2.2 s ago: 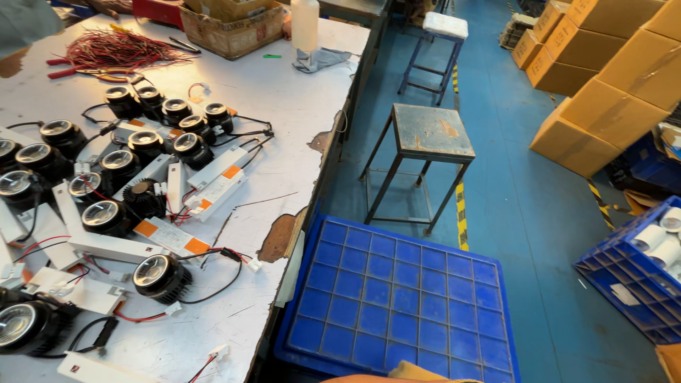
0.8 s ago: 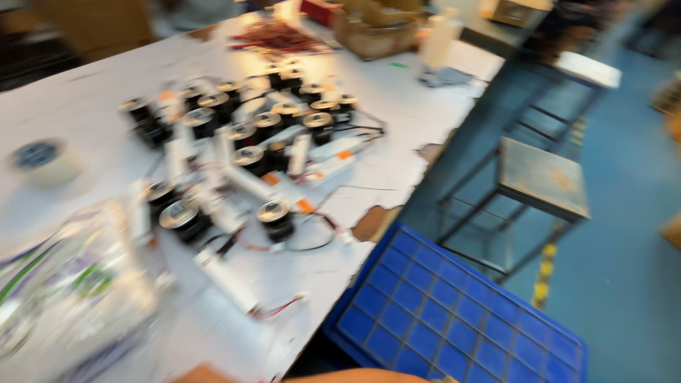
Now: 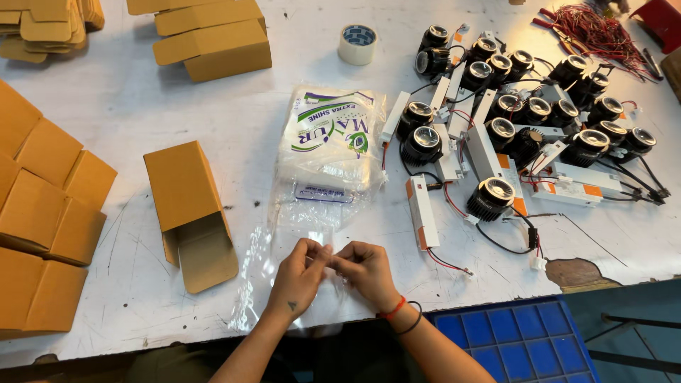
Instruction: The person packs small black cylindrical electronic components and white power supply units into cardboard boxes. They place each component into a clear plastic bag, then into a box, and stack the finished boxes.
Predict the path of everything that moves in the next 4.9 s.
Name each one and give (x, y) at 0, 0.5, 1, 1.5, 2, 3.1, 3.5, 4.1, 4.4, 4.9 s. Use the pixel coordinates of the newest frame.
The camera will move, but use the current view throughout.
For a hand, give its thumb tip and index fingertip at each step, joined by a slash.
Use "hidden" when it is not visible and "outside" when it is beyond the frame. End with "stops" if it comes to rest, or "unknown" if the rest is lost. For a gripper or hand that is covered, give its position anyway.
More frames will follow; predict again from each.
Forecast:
black cylindrical spotlight: (491, 199) (491, 199) (491, 199) (491, 199) (491, 199) (491, 199) (491, 199) (526, 243) outside (535, 309)
white power supply unit: (484, 153) (484, 153) (484, 153) (484, 153) (484, 153) (484, 153) (484, 153) (484, 153) (493, 211) (512, 379)
clear plastic bag: (282, 274) (296, 293) (305, 283) (307, 292) (281, 271) (315, 267) (275, 267) (296, 266) (288, 273) (278, 257)
left hand: (329, 251)/(324, 254) (327, 255)/(316, 271) (328, 252)/(321, 265) (313, 263)/(304, 268) (296, 261)/(302, 248) (346, 294)/(347, 269) (292, 269)/(296, 260) (320, 284)/(323, 275) (320, 286)/(321, 279) (309, 266)/(310, 255)
right hand: (332, 262)/(332, 263) (336, 272)/(329, 259) (333, 277)/(329, 274) (341, 260)/(351, 263) (358, 264)/(357, 253) (354, 248)/(316, 240) (431, 327)/(423, 276) (507, 250)/(534, 225) outside outside

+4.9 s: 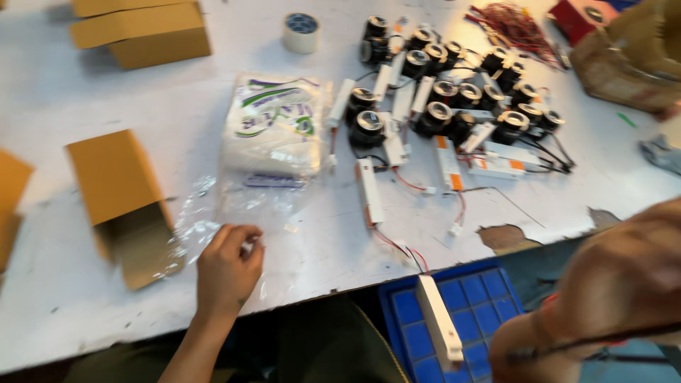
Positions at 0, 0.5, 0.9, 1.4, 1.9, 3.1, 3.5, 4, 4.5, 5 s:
black cylindrical spotlight: (461, 258) (298, 277) (289, 265) (322, 269) (306, 265) (283, 249) (232, 238) (281, 263) (182, 274) outside
white power supply unit: (438, 321) (362, 301) hidden hidden hidden hidden hidden hidden (273, 369) (268, 379)
clear plastic bag: (223, 236) (251, 252) (274, 236) (268, 229) (282, 234) (298, 268) (246, 256) (287, 274) (177, 265) outside
left hand: (258, 243)/(257, 233) (271, 250)/(276, 235) (303, 284)/(311, 255) (300, 257)/(301, 242) (302, 260)/(309, 243) (278, 246)/(282, 228) (270, 243)/(265, 231) (320, 291)/(311, 264) (253, 273)/(254, 248) (93, 261)/(67, 253)
right hand: outside/(656, 206) (323, 273)/(283, 268) (296, 293)/(288, 253) (334, 289)/(308, 249) (303, 293)/(312, 229) (270, 266)/(293, 224) (314, 313)/(313, 282) (287, 342)/(310, 265) (303, 374)/(283, 339) (287, 361)/(277, 361)

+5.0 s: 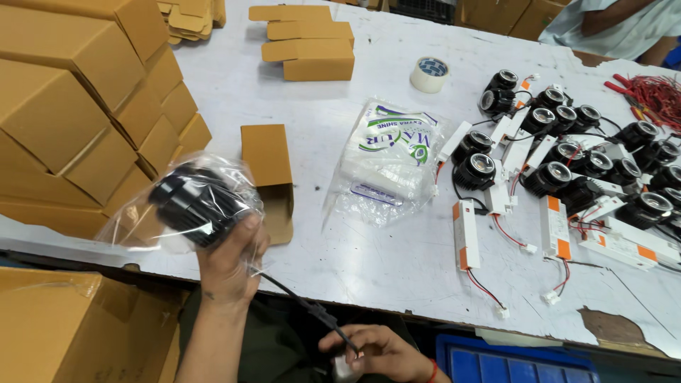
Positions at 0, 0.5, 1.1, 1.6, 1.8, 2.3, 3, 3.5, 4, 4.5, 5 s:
black cylindrical spotlight: (200, 204) (129, 227) (243, 194) (310, 260) (339, 279) (331, 241) (239, 177) (220, 199) (287, 293) (287, 293) (391, 124)
white power supply unit: (346, 368) (374, 301) (298, 203) (337, 245) (346, 235) (397, 228) (313, 192) (326, 179) (380, 213) (441, 161) hidden
clear plastic bag: (189, 207) (117, 230) (243, 200) (308, 265) (336, 289) (330, 246) (241, 184) (220, 207) (289, 301) (289, 296) (389, 138)
small brown cardboard box: (267, 173) (267, 173) (267, 173) (267, 173) (267, 173) (267, 173) (267, 173) (282, 168) (411, 235) stops
left hand: (256, 219)/(243, 208) (203, 204)/(180, 204) (274, 215)/(249, 189) (318, 252)/(309, 216) (322, 240)/(328, 208) (307, 219)/(314, 202) (216, 149)/(233, 127) (191, 148)/(234, 144) (260, 226)/(300, 232) (247, 188)/(306, 186) (343, 69)/(380, 68)
right hand: (353, 366)/(344, 363) (371, 320)/(354, 296) (298, 221)/(307, 210) (349, 224)/(314, 228) (358, 237)/(331, 239) (387, 231)/(381, 220) (305, 194)/(306, 183) (332, 195)/(322, 164) (405, 206)/(405, 204) (490, 169)/(465, 137) (444, 160)/(460, 140)

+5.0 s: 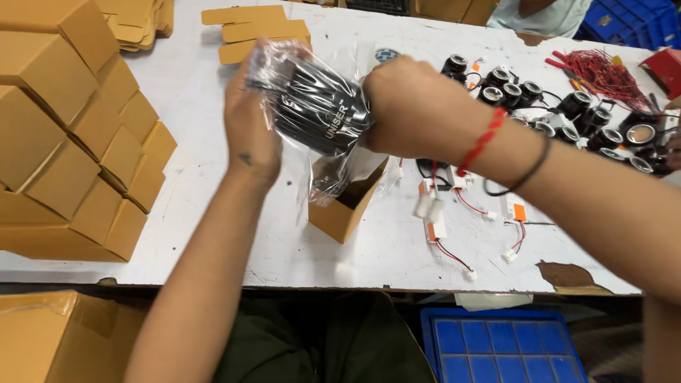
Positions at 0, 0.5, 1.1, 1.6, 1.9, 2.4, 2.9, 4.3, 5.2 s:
black cylindrical spotlight: (317, 106) (329, 183) (325, 231) (332, 286) (346, 290) (356, 296) (364, 311) (361, 226) (358, 236)
white power supply unit: hidden hidden (363, 197) (343, 230) (353, 229) (369, 227) (367, 226) hidden hidden
clear plastic bag: (317, 119) (329, 191) (323, 237) (330, 296) (343, 299) (353, 304) (361, 311) (360, 228) (357, 238)
small brown cardboard box: (345, 204) (345, 204) (345, 204) (339, 219) (359, 219) (364, 225) (364, 225) (367, 222) (366, 237)
left hand: (260, 60)/(298, 56) (302, 158)/(320, 149) (308, 191)/(328, 192) (321, 254)/(327, 244) (340, 266)/(338, 248) (356, 266)/(353, 253) (345, 270)/(345, 255) (364, 267)/(337, 199) (372, 267)/(339, 207)
right hand: (371, 134)/(384, 115) (369, 198)/(378, 186) (375, 207)/(370, 188) (362, 231)/(350, 223) (364, 231)/(366, 227) (387, 230)/(377, 225) (349, 353)/(392, 283) (372, 265)/(382, 247) (392, 249)/(382, 216)

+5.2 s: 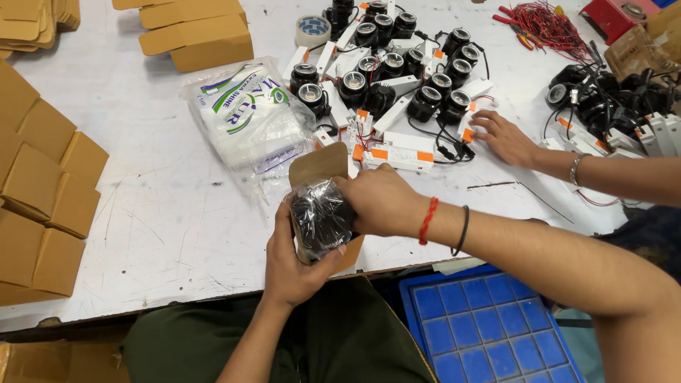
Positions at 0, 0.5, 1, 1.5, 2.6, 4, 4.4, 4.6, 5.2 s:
black cylindrical spotlight: (321, 218) (327, 218) (311, 213) (323, 207) (313, 191) hidden hidden (328, 204) hidden
clear plastic bag: (321, 220) (327, 219) (311, 213) (323, 207) (313, 189) hidden hidden (327, 202) hidden
small brown cardboard box: (330, 218) (331, 210) (313, 205) (327, 205) (323, 200) (325, 201) (330, 200) (331, 196) (321, 214)
left hand: (339, 248)/(296, 192) (346, 242)/(293, 198) (332, 235)/(276, 190) (345, 230)/(296, 176) (336, 219)/(294, 155) (298, 193)/(304, 173) (298, 194)/(306, 175) (297, 194)/(304, 174) (308, 199)/(307, 185)
right hand: (359, 225)/(345, 193) (359, 223)/(353, 190) (343, 216)/(341, 191) (363, 198)/(371, 196) (343, 205)/(325, 195) (326, 199)/(332, 197) (344, 212)/(336, 208) (400, 135)/(378, 137) (334, 199)/(331, 182)

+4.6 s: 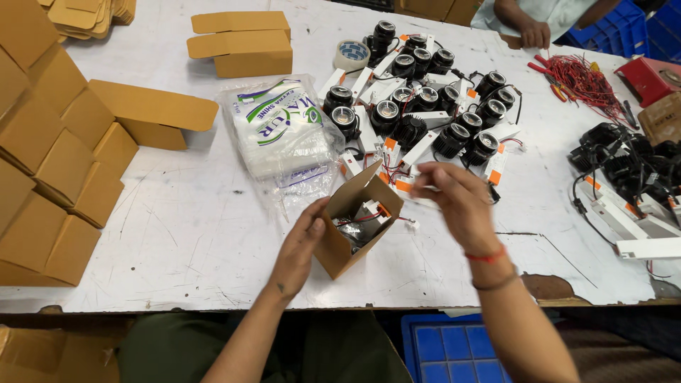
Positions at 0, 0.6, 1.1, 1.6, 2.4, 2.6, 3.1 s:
small brown cardboard box: (354, 226) (342, 242) (347, 249) (345, 245) (341, 249) (344, 248) (349, 253)
left hand: (323, 221)/(330, 199) (332, 226)/(332, 212) (319, 257)/(341, 229) (342, 272)/(336, 227) (335, 271)/(341, 245) stops
right hand: (434, 176)/(410, 175) (358, 230)/(356, 212) (374, 274)/(367, 238) (366, 263)/(359, 237) (398, 261)/(366, 260) (497, 216)/(422, 184) (494, 222)/(455, 167)

